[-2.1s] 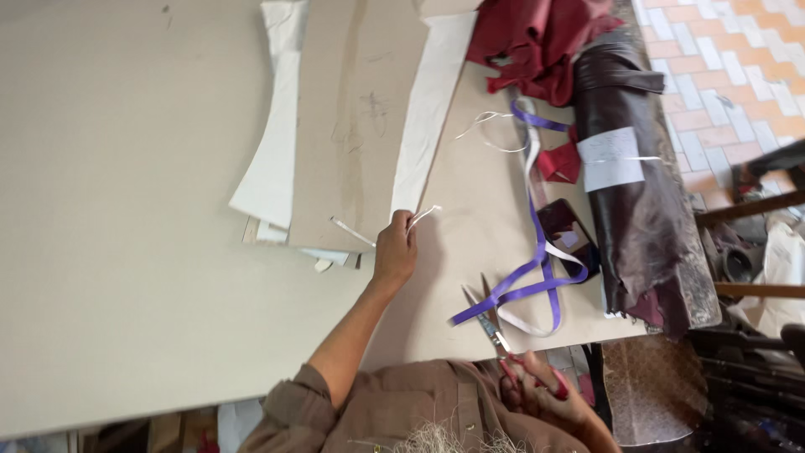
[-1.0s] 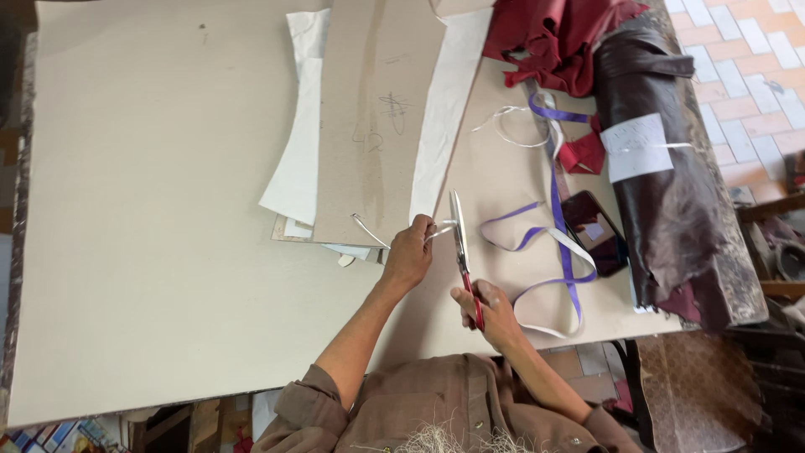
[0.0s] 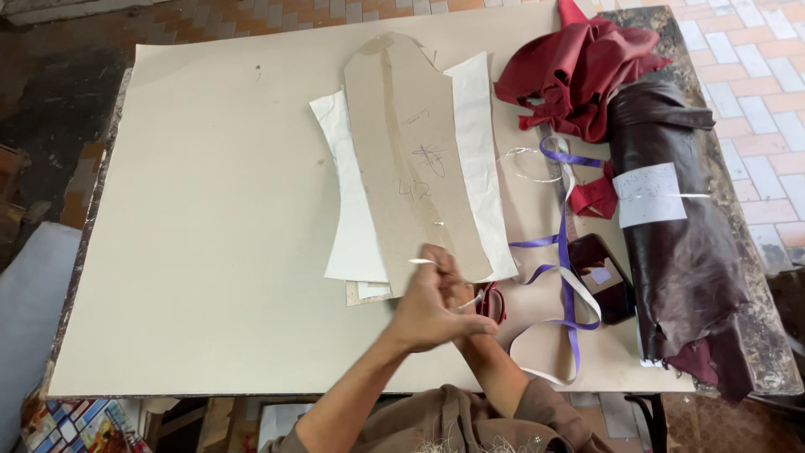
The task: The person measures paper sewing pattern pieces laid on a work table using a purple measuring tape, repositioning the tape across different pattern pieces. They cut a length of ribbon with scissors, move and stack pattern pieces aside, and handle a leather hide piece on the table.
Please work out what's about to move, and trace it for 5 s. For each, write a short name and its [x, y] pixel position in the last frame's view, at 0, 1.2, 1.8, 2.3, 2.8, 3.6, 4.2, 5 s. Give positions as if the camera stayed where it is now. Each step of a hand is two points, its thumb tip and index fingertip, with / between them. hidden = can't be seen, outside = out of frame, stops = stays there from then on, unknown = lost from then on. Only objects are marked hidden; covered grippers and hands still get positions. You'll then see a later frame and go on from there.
purple measuring tape: [565, 262] [565, 262] [565, 262] [565, 262] [565, 262] [565, 262] [565, 262] [458, 231]
thin white ribbon: [434, 271] [82, 228] [126, 380] stops
tan cardboard sleeve pattern: [409, 157] [361, 188] [354, 195] [463, 108] [433, 45] stops
tan cardboard pattern marked 42 Front: hidden hidden hidden [260, 247] [202, 253] [190, 259] [188, 254] [308, 194]
wide white paper bodice pattern: [355, 226] [355, 226] [299, 261] [203, 279] [162, 293] [215, 250] stops
tan cardboard pattern with white streak: hidden hidden hidden [346, 200] [327, 212] [487, 142] [469, 146] [426, 158]
white and tan pattern piece: hidden hidden hidden hidden hidden [437, 175] [419, 173] [480, 207]
left hand: [491, 327]/[445, 270] outside [309, 309]/[300, 309] [185, 372]/[177, 371] [148, 375]/[139, 377] [309, 323]/[302, 316] [213, 317]/[187, 314] [406, 296]/[392, 258]
right hand: [445, 260]/[432, 251] [438, 265]/[449, 245] [428, 283]/[431, 291] [529, 206]/[526, 200] [372, 294]/[400, 246] [509, 217]/[528, 205] [498, 213]/[511, 197] [484, 253]/[487, 244]

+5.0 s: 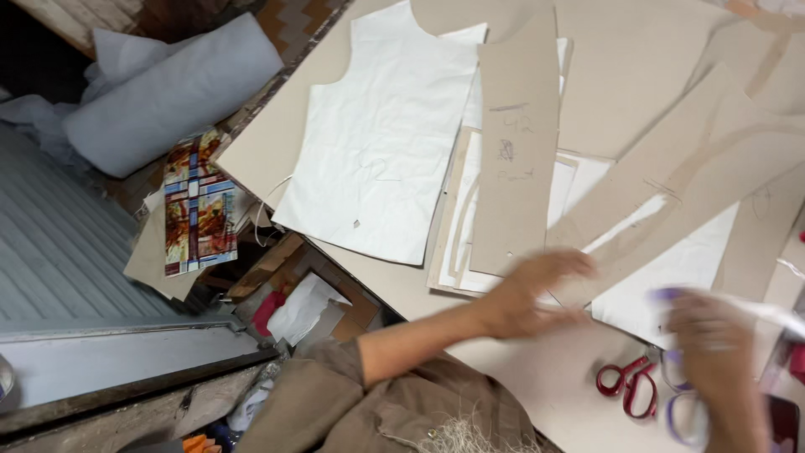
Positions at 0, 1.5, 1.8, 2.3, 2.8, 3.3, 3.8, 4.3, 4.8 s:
purple measuring tape: [673, 299] [425, 241] [379, 217] [459, 305] [493, 328] [492, 316] [493, 317] [515, 318] [492, 314]
rolled dark brown leather hide: outside outside outside outside outside outside outside outside [736, 263]
left hand: [573, 319]/[584, 275] [197, 200]/[183, 187] [346, 228]/[357, 181] [378, 257]/[373, 256] [446, 304]/[438, 298] [440, 301]/[429, 299] [442, 303]/[430, 303] [463, 315]/[454, 313] [475, 318]/[467, 314]
right hand: [651, 327]/[659, 320] [640, 257]/[655, 247] [398, 236]/[392, 212] [512, 373]/[510, 353] outside outside outside outside [729, 287]/[721, 276]

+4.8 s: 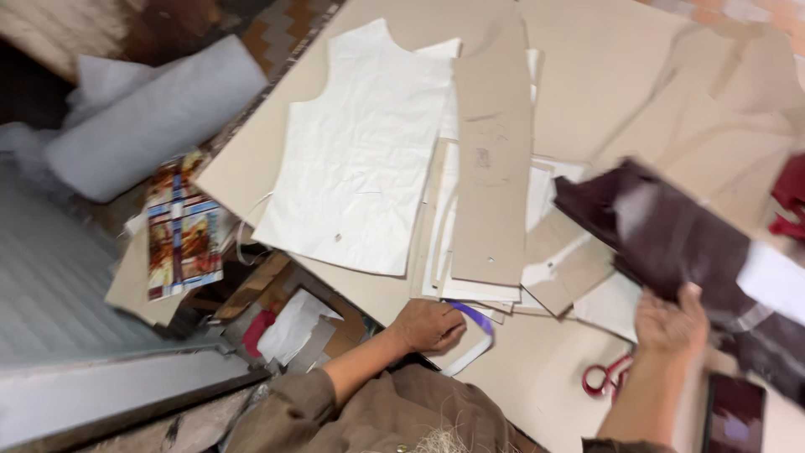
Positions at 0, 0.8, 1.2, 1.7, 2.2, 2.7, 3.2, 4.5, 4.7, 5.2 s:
purple measuring tape: [478, 322] [460, 292] [469, 331] [494, 319] [504, 335] [494, 368] hidden [505, 364] [516, 375] [459, 298]
tan cardboard sleeve pattern: [742, 57] [742, 57] [742, 57] [742, 57] [742, 57] [742, 57] [743, 73] [455, 69] [406, 197] [386, 213]
left hand: [463, 327]/[455, 323] [460, 248]/[460, 238] [487, 286]/[490, 280] [442, 238]/[423, 215] [479, 232]/[467, 201] [642, 129]/[623, 117] [728, 48]/[675, 46] [327, 63]/[306, 56] [305, 164]/[288, 156] [436, 287]/[442, 273]
right hand: [707, 282]/[698, 272] [499, 296]/[490, 300] [481, 298]/[478, 287] [509, 272]/[522, 270] [541, 296]/[540, 293] [527, 334]/[533, 330] [496, 353]/[506, 346] [542, 332]/[546, 327] [585, 347]/[581, 345] [471, 303]/[465, 307]

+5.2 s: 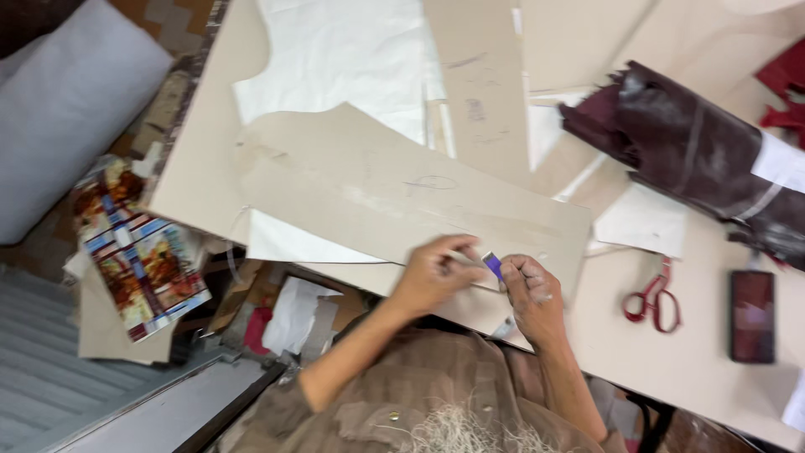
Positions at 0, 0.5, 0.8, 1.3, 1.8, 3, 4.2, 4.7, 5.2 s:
purple measuring tape: [494, 266] [391, 207] [380, 189] [409, 196] [429, 207] [561, 207] [621, 279] [667, 262] [616, 290]
tan cardboard sleeve pattern: [409, 201] [409, 201] [409, 201] [409, 201] [409, 201] [518, 172] [626, 117] outside outside
tan cardboard pattern marked 42 Front: [484, 107] [484, 107] [484, 107] [484, 107] [484, 107] [484, 107] [550, 122] [568, 13] outside
left hand: [472, 263]/[471, 245] [255, 142]/[256, 140] [266, 134]/[249, 133] [270, 159]/[258, 148] [276, 158]/[259, 144] [271, 162]/[246, 145] [569, 166]/[542, 159] [601, 35]/[555, 21] [548, 106]/[541, 80]
right hand: [505, 267]/[498, 271] [566, 263]/[571, 269] [548, 250]/[561, 259] [573, 256]/[575, 253] [580, 273]/[586, 274] [655, 282]/[657, 280] [608, 283]/[608, 280] [636, 339]/[660, 320] unknown

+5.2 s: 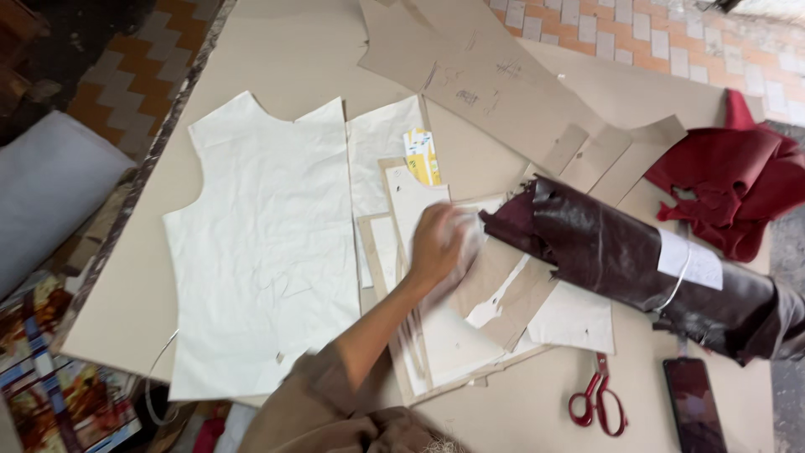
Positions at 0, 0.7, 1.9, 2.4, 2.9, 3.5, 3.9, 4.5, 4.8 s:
purple measuring tape: [557, 396] outside outside outside [496, 449] [535, 418] [457, 381] [419, 371] [426, 363]
wide white paper bodice pattern: [268, 245] [220, 234] [229, 232] stops
narrow white paper bodice pattern: [375, 164] [375, 164] [326, 254] [364, 281] [386, 255] [373, 262] stops
stack of small pattern pieces: [434, 296] [433, 280] [434, 255] [448, 256] stops
left hand: [466, 220]/[457, 197] [313, 307]/[307, 279] [284, 282]/[283, 259] [267, 235]/[291, 223] [428, 279]/[415, 235] [485, 427]/[491, 423] [385, 396]/[379, 388] [354, 355]/[350, 347] [341, 336]/[331, 333]

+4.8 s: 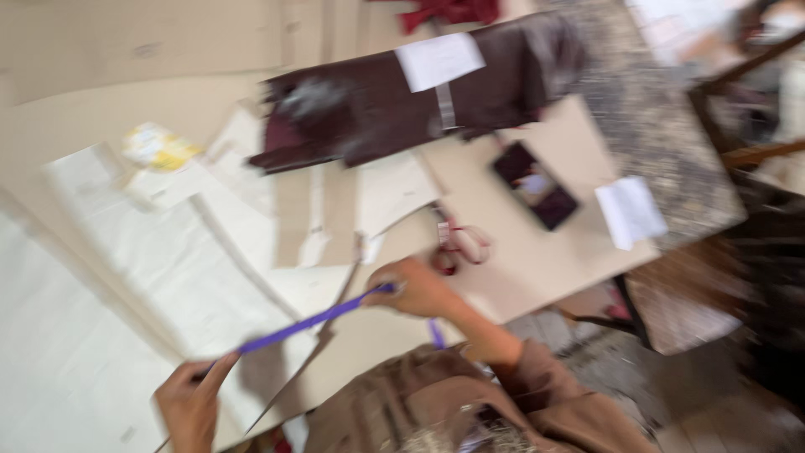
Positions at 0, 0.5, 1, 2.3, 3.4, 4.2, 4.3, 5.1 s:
purple measuring tape: [308, 322] [172, 224] [158, 228] [160, 221] outside outside outside outside
left hand: [230, 355]/[224, 359] [120, 258]/[125, 265] [218, 262]/[166, 252] [226, 262]/[165, 259] [40, 294]/[48, 263] outside outside [45, 373]/[19, 365]
right hand: [363, 303]/[365, 294] [254, 176]/[260, 169] [265, 174]/[274, 170] [250, 176]/[271, 166] [26, 294]/[41, 280] [30, 341]/[51, 331] [31, 340]/[54, 330] [21, 342]/[50, 336]

